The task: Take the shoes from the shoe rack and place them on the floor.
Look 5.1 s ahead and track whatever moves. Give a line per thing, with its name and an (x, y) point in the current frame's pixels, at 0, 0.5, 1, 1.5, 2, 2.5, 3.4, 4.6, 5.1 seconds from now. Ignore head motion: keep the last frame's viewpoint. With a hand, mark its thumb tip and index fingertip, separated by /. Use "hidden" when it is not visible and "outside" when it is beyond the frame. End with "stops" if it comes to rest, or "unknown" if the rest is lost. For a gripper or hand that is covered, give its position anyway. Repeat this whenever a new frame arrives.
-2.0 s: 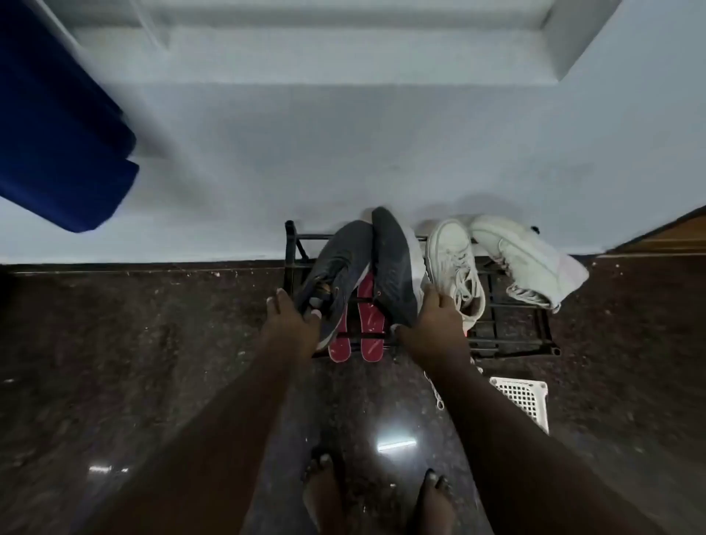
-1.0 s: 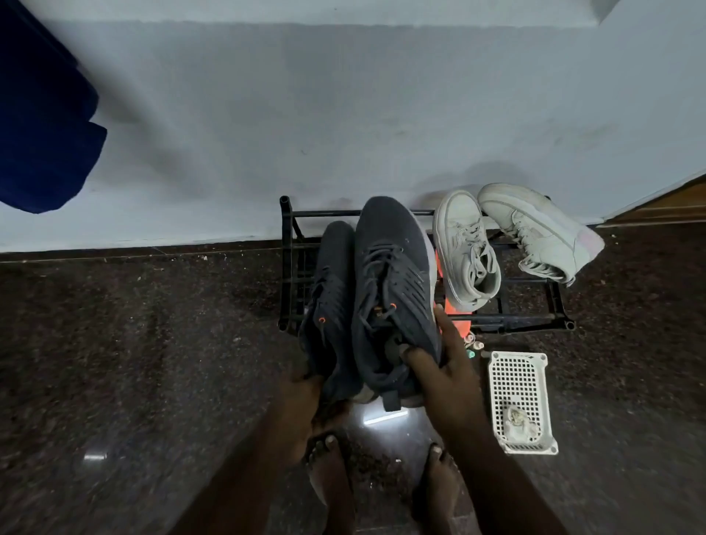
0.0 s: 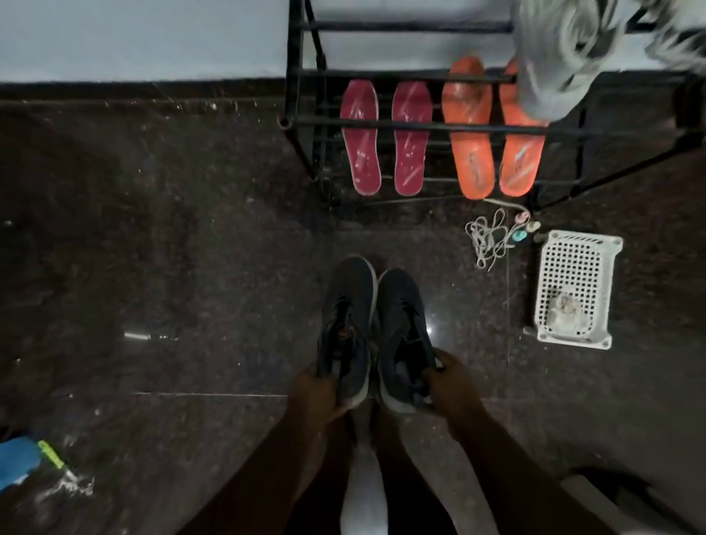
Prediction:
dark grey sneaker (left foot): (347, 331) (345, 247) (345, 224) (317, 264) (300, 254) (293, 253) stops
dark grey sneaker (right foot): (403, 340) (386, 252) (385, 230) (357, 263) (338, 256) (336, 249) stops
white sneaker (left foot): (563, 50) (563, 50) (563, 50) (563, 50) (563, 50) (563, 50) (536, 32) (452, 264) (405, 349)
white sneaker (right foot): (675, 31) (675, 31) (675, 31) (675, 31) (675, 31) (675, 31) outside (534, 252) (459, 338)
left hand: (336, 377)/(334, 370) (342, 295)/(344, 290) (346, 287)/(344, 275) (328, 323)/(325, 317) (303, 313)/(301, 310) (350, 258)/(336, 235) (590, 42)/(562, 64) (475, 332)/(460, 326) (409, 401)/(404, 404)
right hand: (426, 370)/(416, 350) (400, 291)/(397, 274) (394, 273)/(397, 253) (373, 301)/(372, 279) (348, 295)/(357, 273) (371, 263)/(396, 222) outside (578, 318)/(609, 309) (470, 383)/(482, 377)

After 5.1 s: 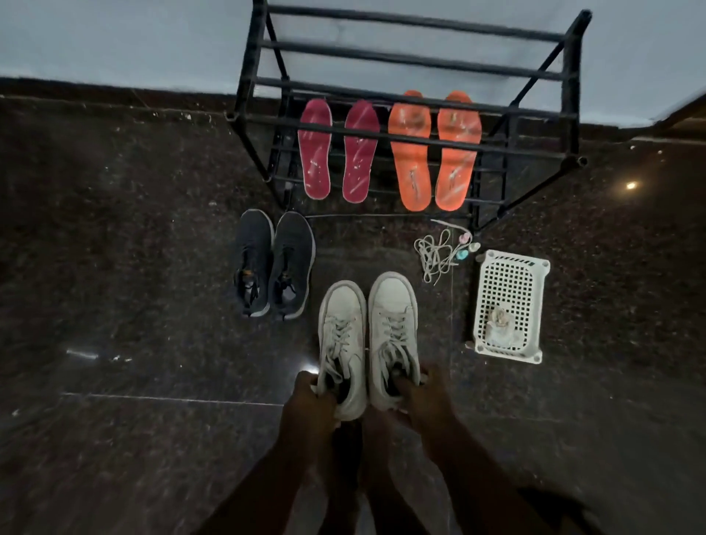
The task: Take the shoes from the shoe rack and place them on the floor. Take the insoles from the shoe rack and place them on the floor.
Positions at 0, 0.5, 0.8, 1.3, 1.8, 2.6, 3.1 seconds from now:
white sneaker (left foot): (342, 347) (332, 283) (331, 264) (333, 242) (332, 242) (333, 251) (333, 251)
white sneaker (right foot): (394, 339) (369, 277) (366, 258) (367, 237) (364, 239) (365, 250) (365, 250)
pink insole (left foot): (316, 149) (316, 149) (316, 149) (316, 149) (316, 149) (317, 149) (328, 177)
pink insole (right foot): (360, 151) (360, 151) (360, 151) (360, 151) (360, 151) (363, 152) (365, 173)
left hand: (331, 388)/(327, 391) (327, 309)/(324, 311) (325, 292)/(320, 290) (326, 276)/(324, 265) (324, 274)/(313, 263) (303, 162)/(308, 169) (317, 188)/(320, 191)
right hand: (386, 367)/(403, 367) (363, 300)/(369, 296) (363, 282)/(368, 277) (361, 265)/(364, 257) (359, 269)/(364, 266) (374, 162)/(372, 160) (378, 185)/(371, 177)

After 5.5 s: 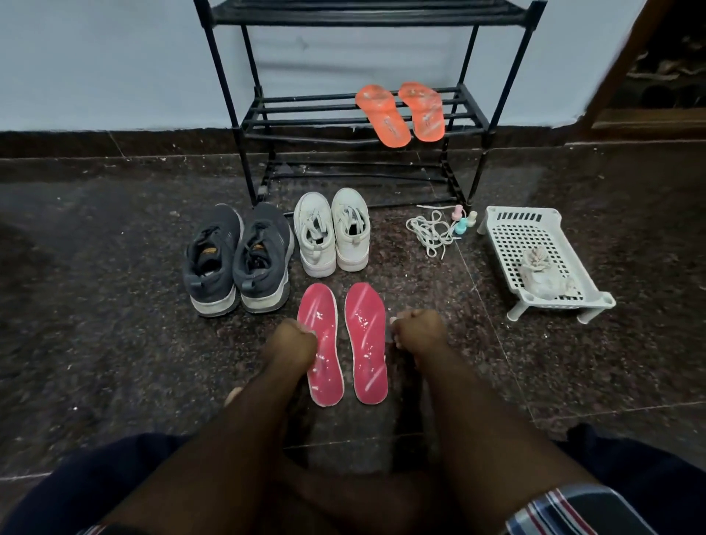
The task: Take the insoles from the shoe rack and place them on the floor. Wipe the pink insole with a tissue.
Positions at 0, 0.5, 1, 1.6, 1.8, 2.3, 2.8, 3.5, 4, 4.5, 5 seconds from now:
orange insole (left foot): (383, 115) (383, 123) (384, 131) (402, 325) (407, 335) stops
orange insole (right foot): (424, 110) (424, 110) (428, 125) (449, 324) (457, 335) stops
white plastic basket tray: (541, 260) (541, 260) (541, 260) (541, 260) (541, 260) (541, 260) (538, 274) (547, 319) stops
crumpled white tissue: (536, 259) (536, 259) (536, 259) (536, 259) (536, 259) (536, 259) (536, 259) (544, 321) (561, 287) (574, 299) (513, 267)
right hand: (392, 326)/(394, 329) (461, 120)/(458, 125) (443, 139)/(440, 131) (481, 363)/(472, 354) (496, 367)/(489, 361) (523, 315)/(530, 311) (525, 346)/(544, 324) (551, 326)/(562, 318) (564, 291)/(566, 285) (574, 309)/(574, 292) (516, 267)/(512, 262)

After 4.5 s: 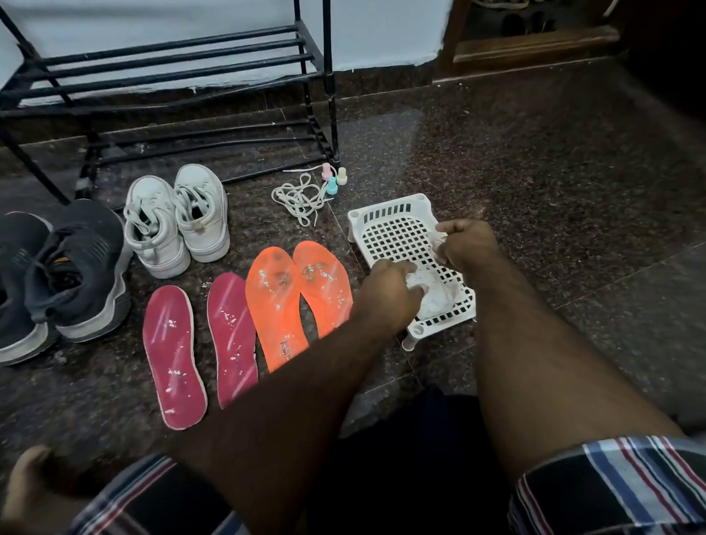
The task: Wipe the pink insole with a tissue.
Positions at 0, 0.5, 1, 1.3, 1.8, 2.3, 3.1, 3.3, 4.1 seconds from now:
pink insole (left foot): (173, 356) (173, 356) (189, 353) (191, 351) (187, 349) (178, 335) (232, 324) (230, 325) (186, 329)
crumpled white tissue: (438, 242) (354, 226) (326, 251) (315, 252) (320, 255) (386, 247) (421, 278) (417, 275) (355, 210)
left hand: (421, 286)/(411, 267) (175, 325)/(176, 325) (154, 353)/(144, 356) (157, 351)/(157, 348) (155, 359)/(159, 352) (156, 338)/(157, 325) (212, 325)/(222, 308) (209, 327)/(223, 307) (143, 315)/(175, 300)
right hand: (433, 253)/(430, 236) (362, 222)/(356, 218) (343, 248)/(339, 249) (328, 254)/(325, 249) (328, 258)/(327, 250) (380, 254)/(390, 246) (422, 246)/(430, 246) (413, 288)/(427, 280) (353, 218)/(342, 201)

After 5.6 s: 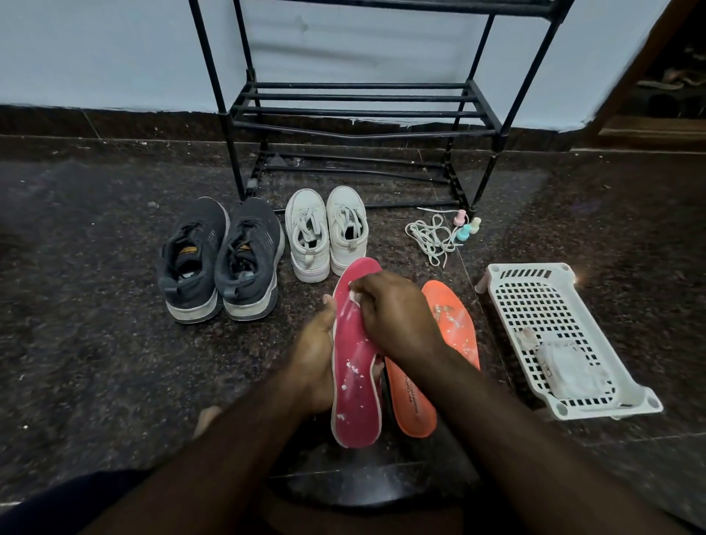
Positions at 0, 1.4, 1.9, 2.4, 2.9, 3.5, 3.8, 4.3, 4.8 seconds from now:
pink insole (left foot): (356, 353) (347, 351) (343, 361) (348, 367) (349, 369) (343, 368) (342, 369) (339, 368) (335, 367)
crumpled white tissue: (355, 297) (330, 304) (326, 312) (340, 287) (348, 288) (334, 303) (328, 314) (324, 313) (336, 295)
left hand: (339, 295)/(381, 313) (318, 289)/(367, 303) (315, 289)/(365, 300) (322, 293)/(368, 302) (326, 293)/(374, 308) (318, 291)/(366, 301) (318, 290)/(366, 304) (311, 288)/(361, 302) (310, 287)/(363, 303)
right hand: (365, 297)/(354, 290) (342, 303)/(330, 298) (340, 313)/(322, 302) (355, 297)/(343, 292) (362, 288)/(349, 280) (345, 302)/(329, 294) (339, 311)/(322, 306) (338, 306)/(322, 303) (349, 294)/(337, 290)

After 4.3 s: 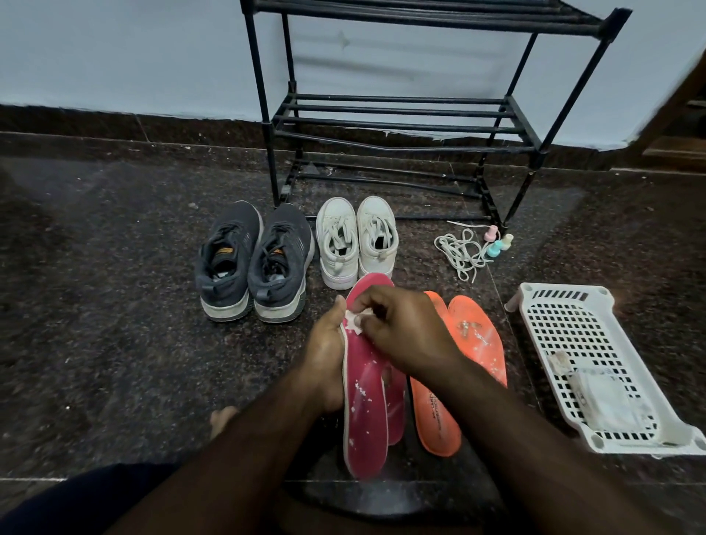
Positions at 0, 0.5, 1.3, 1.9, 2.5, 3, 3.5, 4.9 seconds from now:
pink insole (left foot): (366, 377) (363, 376) (361, 373) (366, 377) (367, 378) (363, 379) (366, 378) (355, 336)
crumpled white tissue: (354, 321) (367, 304) (347, 330) (363, 318) (356, 319) (345, 333) (350, 328) (355, 337)
right hand: (370, 315)/(354, 311) (381, 304)/(369, 299) (357, 328)/(348, 324) (378, 312)/(367, 309) (366, 316)/(356, 312) (352, 332)/(344, 331) (366, 333)/(351, 331) (364, 332)/(348, 327)

